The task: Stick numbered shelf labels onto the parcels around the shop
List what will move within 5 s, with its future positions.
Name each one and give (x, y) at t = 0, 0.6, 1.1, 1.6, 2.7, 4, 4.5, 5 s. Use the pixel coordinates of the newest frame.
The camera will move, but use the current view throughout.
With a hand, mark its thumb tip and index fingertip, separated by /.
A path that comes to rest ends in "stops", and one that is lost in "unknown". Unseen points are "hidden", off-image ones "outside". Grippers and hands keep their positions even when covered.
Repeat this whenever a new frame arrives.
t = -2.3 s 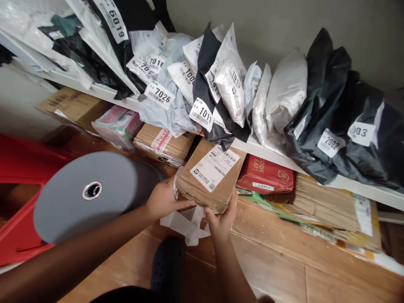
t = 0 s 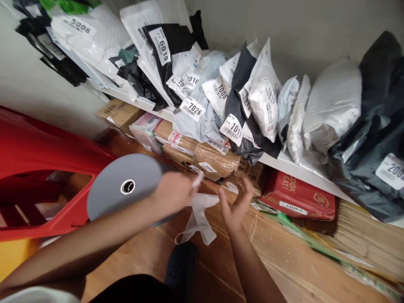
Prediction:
long white strip of numbered labels: (199, 210) (226, 211) (223, 209) (213, 206) hidden hidden hidden hidden
left hand: (199, 184)/(194, 180) (198, 158)/(197, 157) (155, 131)/(141, 119) (149, 127)/(136, 114) unknown
right hand: (217, 195)/(238, 176) (248, 205)/(249, 200) (234, 187)/(246, 172) (218, 172)/(228, 167) unknown

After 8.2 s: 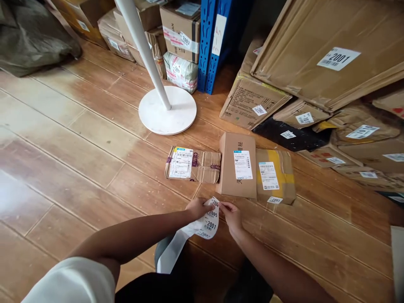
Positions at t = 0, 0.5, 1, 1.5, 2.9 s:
long white strip of numbered labels: (202, 223) (201, 221) (203, 212) (199, 204) (156, 200)
worn cardboard box with purple tape: (193, 165) (193, 165) (193, 165) (193, 165) (177, 165)
left hand: (214, 209)/(209, 210) (210, 201)/(209, 206) (204, 190)/(204, 195) (207, 191)/(207, 191) (157, 170)/(175, 159)
right hand: (220, 203)/(219, 203) (233, 196)/(236, 197) (229, 195)/(227, 189) (212, 190)/(211, 187) (201, 184)/(199, 183)

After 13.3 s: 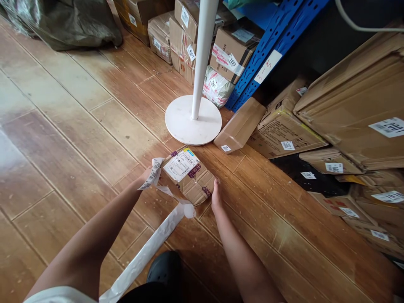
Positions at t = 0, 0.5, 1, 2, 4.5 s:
long white strip of numbered labels: hidden hidden (185, 189) (189, 188) (237, 170)
worn cardboard box with purple tape: (188, 176) (200, 182) (245, 126) (262, 101) (276, 96)
right hand: (215, 181)/(215, 176) (233, 193)/(234, 179) (247, 141)/(244, 144) (245, 118)/(275, 106) unknown

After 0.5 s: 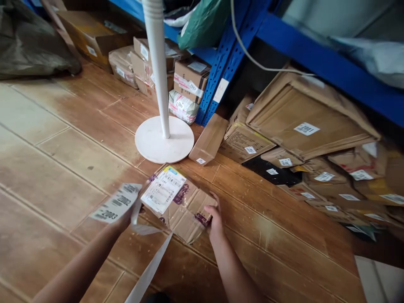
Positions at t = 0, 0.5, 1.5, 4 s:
long white strip of numbered labels: hidden (159, 215) (164, 213) (211, 182)
worn cardboard box with purple tape: (177, 203) (209, 141) (218, 120) (229, 114)
right hand: (209, 206)/(210, 191) (212, 155)/(212, 157) (207, 135)/(228, 123) unknown

